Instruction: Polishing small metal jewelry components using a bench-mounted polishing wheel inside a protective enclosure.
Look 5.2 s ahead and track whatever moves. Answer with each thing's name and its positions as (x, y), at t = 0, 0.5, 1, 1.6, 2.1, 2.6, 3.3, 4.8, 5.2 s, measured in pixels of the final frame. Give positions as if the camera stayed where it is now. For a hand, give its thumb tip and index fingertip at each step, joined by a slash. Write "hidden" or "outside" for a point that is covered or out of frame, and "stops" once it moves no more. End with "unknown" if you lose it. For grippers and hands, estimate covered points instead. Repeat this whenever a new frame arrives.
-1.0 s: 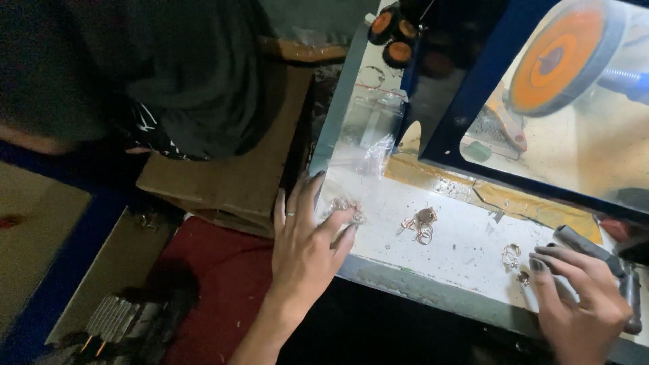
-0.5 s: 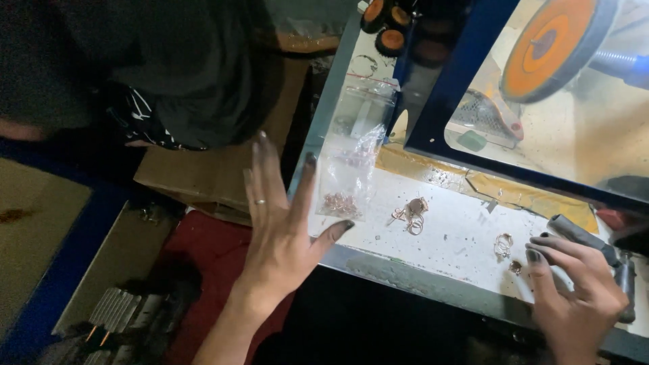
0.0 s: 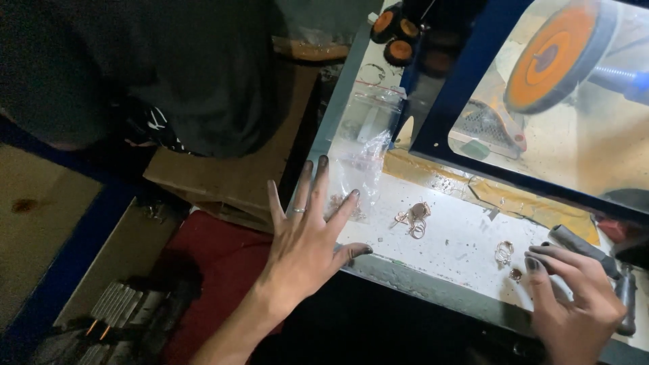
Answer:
small clear zip bag of rose-gold jewelry parts: (351, 193) (353, 209) (365, 207) (367, 194) (365, 202) (370, 209) (372, 213) stops
left hand: (368, 248)/(355, 194) (347, 194)/(343, 195) (353, 192)/(351, 202) (359, 194)/(358, 199) (360, 222)/(362, 215) (369, 239)/(371, 224) (369, 236)/(366, 226) (341, 236)/(340, 218) (361, 236)/(358, 194)
right hand: (538, 260)/(539, 253) (536, 259)/(539, 254) (533, 261)/(537, 252) (530, 262)/(534, 256) (417, 260)/(419, 236) (387, 229)/(382, 224) (381, 241)/(386, 224) (394, 236)/(396, 215) (400, 235)/(395, 218)

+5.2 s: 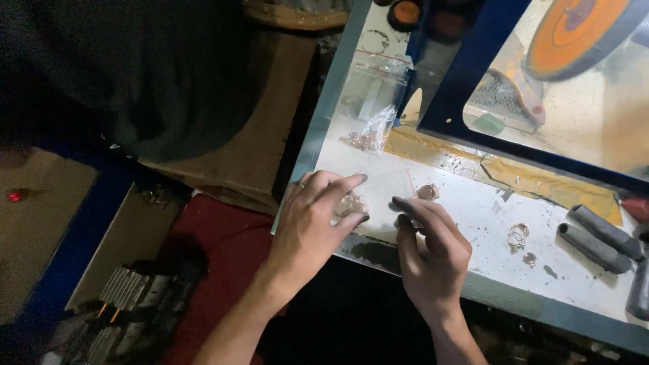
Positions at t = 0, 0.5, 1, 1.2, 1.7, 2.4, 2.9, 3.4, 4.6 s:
small clear zip bag of rose-gold jewelry parts: (373, 199) (364, 201) (348, 170) (364, 119) (369, 121) (345, 152) stops
second clear zip bag of jewelry parts: (367, 124) (367, 124) (367, 124) (367, 126) (366, 133) (365, 142) (374, 145) stops
left hand: (363, 221)/(360, 176) (354, 226)/(355, 185) (346, 190)/(337, 163) (352, 139)/(344, 113) (360, 138)/(346, 102) (342, 169)/(326, 123) (403, 224)/(406, 170) (425, 234)/(444, 183) (368, 228)/(365, 212)
right hand: (404, 220)/(399, 201) (402, 220)/(400, 202) (435, 246)/(430, 240) (474, 241)/(467, 235) (460, 237)/(455, 227) (469, 284)/(469, 266) (525, 268)/(545, 225) (533, 262)/(518, 241) outside

